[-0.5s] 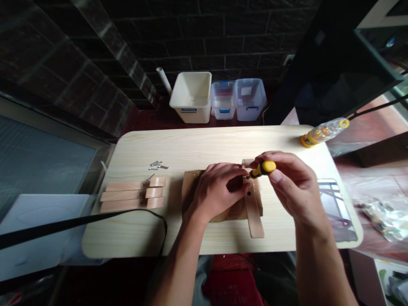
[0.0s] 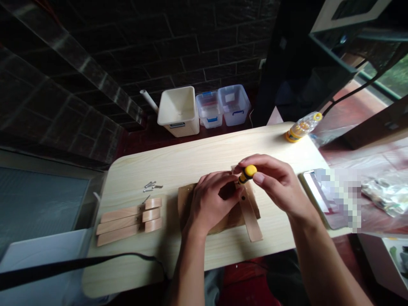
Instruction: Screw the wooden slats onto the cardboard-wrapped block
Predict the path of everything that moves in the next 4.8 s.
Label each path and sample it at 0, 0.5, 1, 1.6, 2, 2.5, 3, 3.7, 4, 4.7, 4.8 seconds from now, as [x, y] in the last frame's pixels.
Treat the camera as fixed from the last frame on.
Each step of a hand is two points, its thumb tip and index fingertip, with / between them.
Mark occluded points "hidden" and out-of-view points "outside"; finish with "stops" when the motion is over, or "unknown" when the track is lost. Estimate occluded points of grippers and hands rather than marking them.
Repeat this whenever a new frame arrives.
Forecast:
right hand: [250, 176]/[241, 165] [249, 177]/[245, 164] [253, 175]/[246, 168] [251, 175]/[245, 169] [252, 174]/[248, 168] [251, 177]/[247, 172] [251, 177]/[248, 173] [253, 177]/[251, 173] [254, 176]/[251, 173] [251, 178]/[248, 173] [252, 176]/[247, 172]

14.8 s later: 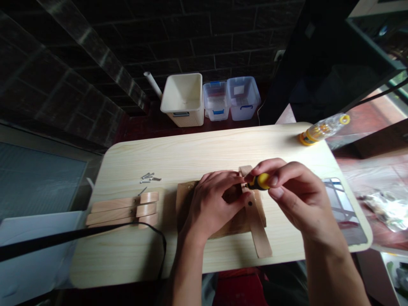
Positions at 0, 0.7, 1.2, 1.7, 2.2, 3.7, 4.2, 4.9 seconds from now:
right hand: [270, 191]/[274, 189] [268, 191]/[269, 186] [267, 193]/[268, 188] [266, 193]/[269, 189] [266, 192]/[268, 188] [273, 194]/[276, 193] [270, 197]/[276, 190] [265, 202]/[269, 195]

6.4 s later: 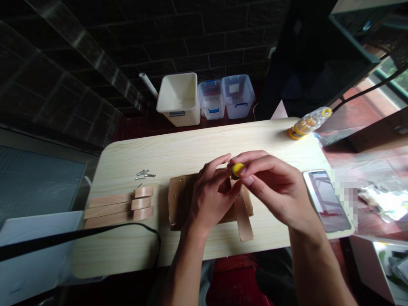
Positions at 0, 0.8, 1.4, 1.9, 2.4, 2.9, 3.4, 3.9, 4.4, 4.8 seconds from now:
yellow and black screwdriver: [237, 171] [238, 169] [240, 171] [240, 171] [240, 170] [238, 170] [237, 179] stops
left hand: [238, 180]/[238, 170] [237, 179]/[240, 176] [236, 180]/[240, 179] [234, 180]/[240, 178] [234, 180]/[239, 178] [238, 182]/[237, 174] [240, 186]/[237, 172] [239, 187]/[236, 172] stops
right hand: [244, 181]/[239, 179] [304, 173]/[314, 153] [311, 198]/[335, 181] [306, 199]/[327, 178] [300, 189]/[314, 161] [229, 186]/[219, 171] [245, 185]/[232, 175] [247, 188]/[235, 177] [251, 185]/[238, 178] [250, 187]/[241, 178]

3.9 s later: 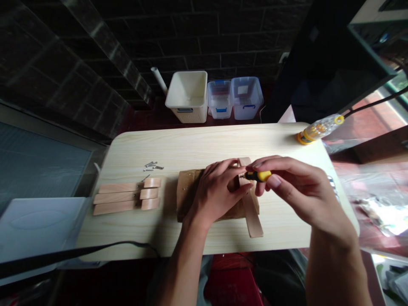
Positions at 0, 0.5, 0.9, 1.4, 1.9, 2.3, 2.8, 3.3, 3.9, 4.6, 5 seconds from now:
yellow and black screwdriver: [258, 176] [258, 175] [258, 174] [258, 174] [260, 174] [260, 175] [257, 176] [253, 172] [252, 169] [258, 172] [262, 170]
right hand: [266, 182]/[255, 171] [270, 180]/[259, 172] [269, 182]/[262, 172] [270, 182]/[264, 174] [271, 181]/[267, 173] [269, 185]/[268, 177] [268, 183]/[271, 178] [264, 182]/[262, 178] [262, 177]/[259, 172] [264, 182]/[265, 175] [272, 178]/[267, 175]

